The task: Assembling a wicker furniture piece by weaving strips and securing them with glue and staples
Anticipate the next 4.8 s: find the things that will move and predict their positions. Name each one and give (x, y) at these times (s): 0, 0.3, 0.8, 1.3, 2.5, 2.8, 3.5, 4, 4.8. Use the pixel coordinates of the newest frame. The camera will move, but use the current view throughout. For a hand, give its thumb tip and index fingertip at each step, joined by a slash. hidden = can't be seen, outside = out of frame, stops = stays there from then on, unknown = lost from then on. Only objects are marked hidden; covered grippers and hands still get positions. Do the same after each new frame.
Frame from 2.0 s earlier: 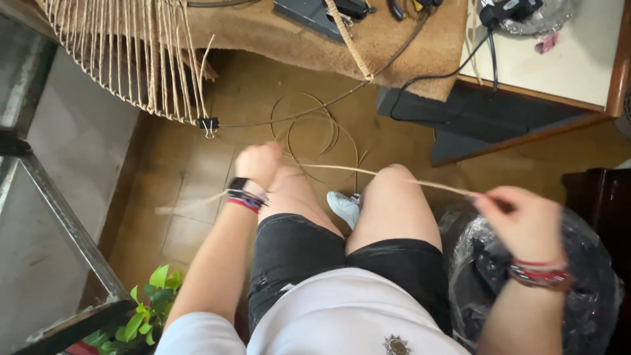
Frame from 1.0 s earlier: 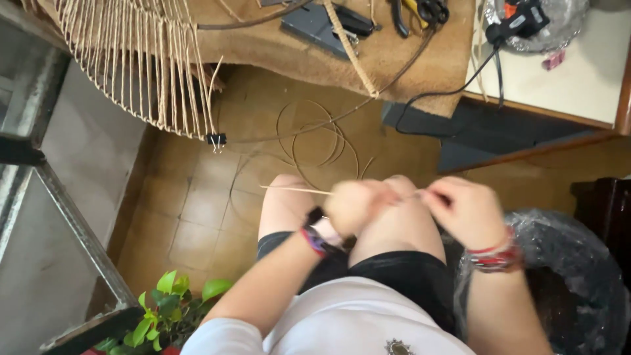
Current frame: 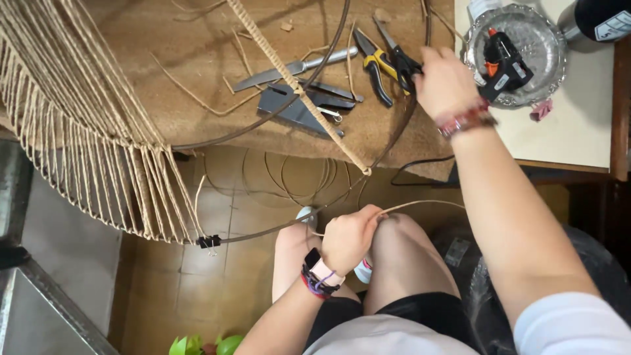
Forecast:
long tan wicker strip: (385, 211) (397, 220) (464, 257) (562, 303) (534, 306) outside outside (590, 317) (354, 150)
black-handled scissors: (402, 61) (413, 83) (602, 258) outside outside outside outside (597, 335) (361, 100)
left hand: (380, 216)/(382, 217) (385, 226)/(391, 223) (434, 262)/(434, 262) (551, 305)/(557, 282) (489, 286)/(497, 272) outside outside (580, 319)/(582, 319) (345, 170)/(361, 171)
right hand: (414, 79)/(416, 56) (412, 106)/(422, 96) (572, 254)/(589, 250) (614, 310)/outside outside outside outside/(596, 347) (568, 350)/(573, 317) (372, 120)/(377, 115)

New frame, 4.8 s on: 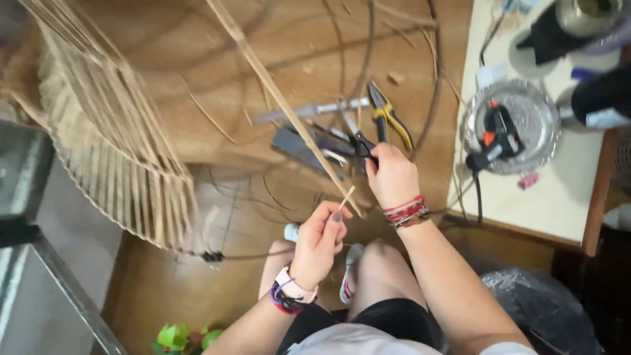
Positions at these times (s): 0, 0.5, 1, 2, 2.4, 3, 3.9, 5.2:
long tan wicker strip: (346, 197) (264, 173) (155, 169) (133, 228) (164, 234) (198, 250) (207, 225) (198, 245)
yellow and black pliers: (384, 111) (386, 111) (332, 197) (254, 206) (266, 212) (279, 218) (308, 227) (270, 220)
left hand: (335, 214)/(349, 217) (251, 191)/(266, 198) (144, 184)/(167, 195) (135, 228)/(147, 231) (165, 241)/(176, 233) (201, 257)/(209, 247) (205, 234)/(208, 225) (210, 248)/(208, 245)
right hand: (369, 161)/(375, 158) (380, 135)/(403, 120) (348, 224)/(341, 186) (276, 222)/(262, 190) (284, 220)/(274, 199) (290, 229)/(274, 206) (319, 239)/(308, 221) (285, 226)/(269, 212)

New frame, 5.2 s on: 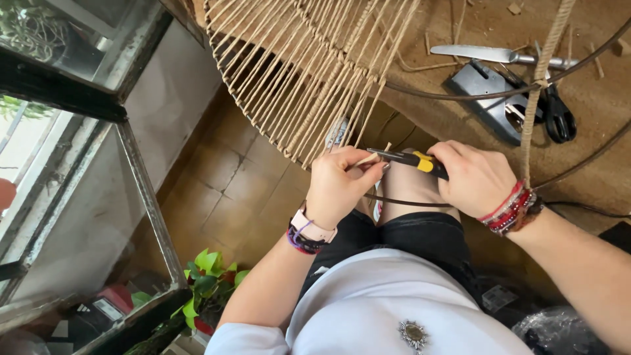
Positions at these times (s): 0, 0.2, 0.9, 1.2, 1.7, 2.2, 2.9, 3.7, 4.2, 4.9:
long tan wicker strip: (367, 160) (369, 163) (368, 174) (372, 174) (423, 139) (472, 133) (476, 115) (477, 109) (495, 110) (490, 108)
yellow and black pliers: (424, 163) (426, 156) (425, 163) (427, 165) (584, 137) (596, 81) (602, 81) stops
left hand: (382, 166)/(378, 163) (382, 167)/(378, 165) (381, 177)/(382, 167) (380, 177)/(383, 163) (403, 185)/(424, 141) (438, 169)/(465, 129) (497, 76)/(486, 83) (536, 168)/(540, 176) (546, 161)/(547, 166) (545, 174)/(545, 173)
right hand: (447, 173)/(433, 152) (451, 167)/(435, 145) (440, 168)/(436, 155) (441, 166)/(439, 158) (556, 159)/(581, 143) (581, 109)/(616, 94) (474, 128)/(468, 131) outside outside outside

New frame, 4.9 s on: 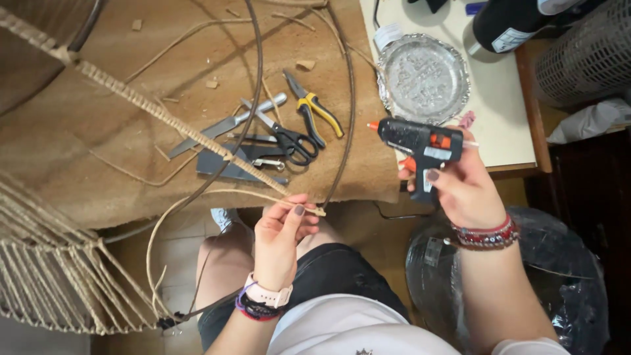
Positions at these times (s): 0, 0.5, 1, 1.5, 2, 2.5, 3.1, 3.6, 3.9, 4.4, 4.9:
long tan wicker strip: (217, 191) (205, 187) (195, 191) (194, 194) (195, 193) (194, 193) (192, 193) (195, 193) (204, 192) (206, 195) (182, 199)
black hot glue gun: (424, 146) (372, 207) (344, 225) (338, 224) (338, 221) (339, 222) (343, 223) (345, 219) (407, 153) (435, 104) (396, 137)
left hand: (300, 207)/(307, 200) (289, 214)/(292, 204) (287, 216)/(290, 208) (286, 218)/(289, 208) (287, 217)/(289, 207) (286, 216)/(290, 207) (285, 216)/(288, 205) (286, 214)/(290, 205) (286, 210)/(288, 202) (277, 215)/(279, 207) (267, 238)/(241, 209)
right hand: (430, 174)/(438, 135) (392, 225)/(402, 189) (368, 232)/(381, 210) (362, 229)/(378, 212) (361, 226)/(378, 209) (361, 227)/(378, 211) (365, 229)/(381, 213) (368, 226)/(382, 209) (419, 163)/(415, 147) (456, 118)/(445, 110) (305, 232)/(294, 226)

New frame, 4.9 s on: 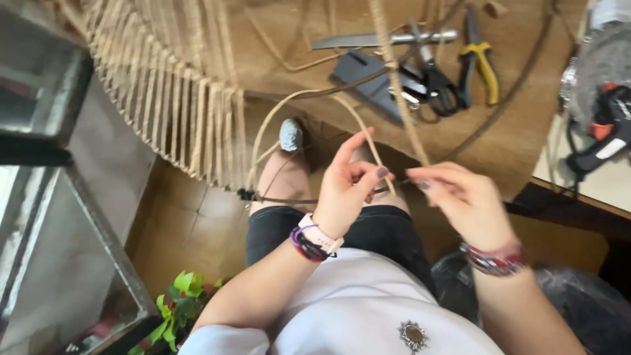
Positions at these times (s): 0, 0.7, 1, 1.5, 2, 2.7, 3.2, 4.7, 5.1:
long tan wicker strip: (325, 94) (322, 94) (328, 94) (350, 82) (353, 85) (354, 87) (351, 86) (345, 88) (337, 88)
short wicker strand tail: (266, 154) (266, 154) (266, 154) (277, 153) (269, 127) (285, 194) (287, 191) (292, 185) (289, 183)
left hand: (384, 170)/(369, 131) (219, 159)/(205, 149) (285, 178)/(283, 147) (263, 183)/(267, 176) (262, 144)/(259, 145) (278, 199)/(276, 200) (279, 196)/(276, 202) (281, 193)/(277, 181) (280, 190)/(277, 179)
right hand: (422, 182)/(412, 172) (347, 150)/(343, 151) (331, 139)/(327, 138) (310, 108)/(315, 107) (312, 112)/(316, 111) (301, 143)/(308, 148) (297, 151)/(304, 156) stops

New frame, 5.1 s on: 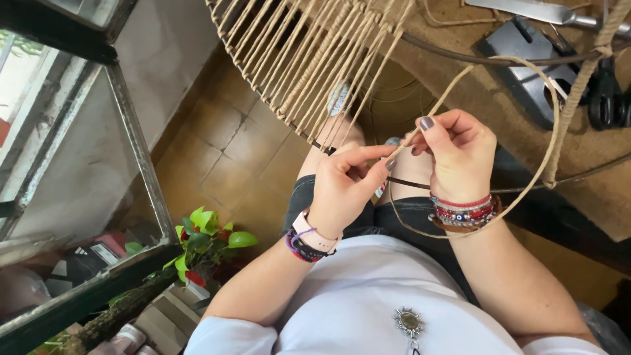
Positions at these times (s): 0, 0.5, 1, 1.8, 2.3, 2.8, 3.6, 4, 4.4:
long tan wicker strip: (523, 61) (521, 62) (518, 61) (522, 61) (525, 65) (530, 59) (524, 68) (511, 57) (497, 55)
yellow and black pliers: hidden hidden hidden hidden hidden outside outside (464, 206) (424, 175)
short wicker strand tail: (392, 156) (393, 155) (393, 154) (395, 151) (400, 150) (412, 141) (398, 145) (387, 147) (359, 152)
left hand: (395, 163)/(396, 150) (392, 161)/(393, 147) (389, 159)/(391, 146) (392, 158)/(393, 146) (397, 155)/(398, 149) (402, 146)/(406, 148) (396, 146)/(395, 153) (381, 153)/(382, 157) (359, 154)/(357, 159)
right hand: (422, 117)/(422, 125) (421, 122)/(420, 121) (402, 141)/(413, 117) (402, 140)/(414, 117) (416, 138)/(420, 118) (611, 141)/(592, 127) outside (466, 231)/(442, 221) (439, 205)/(420, 165)

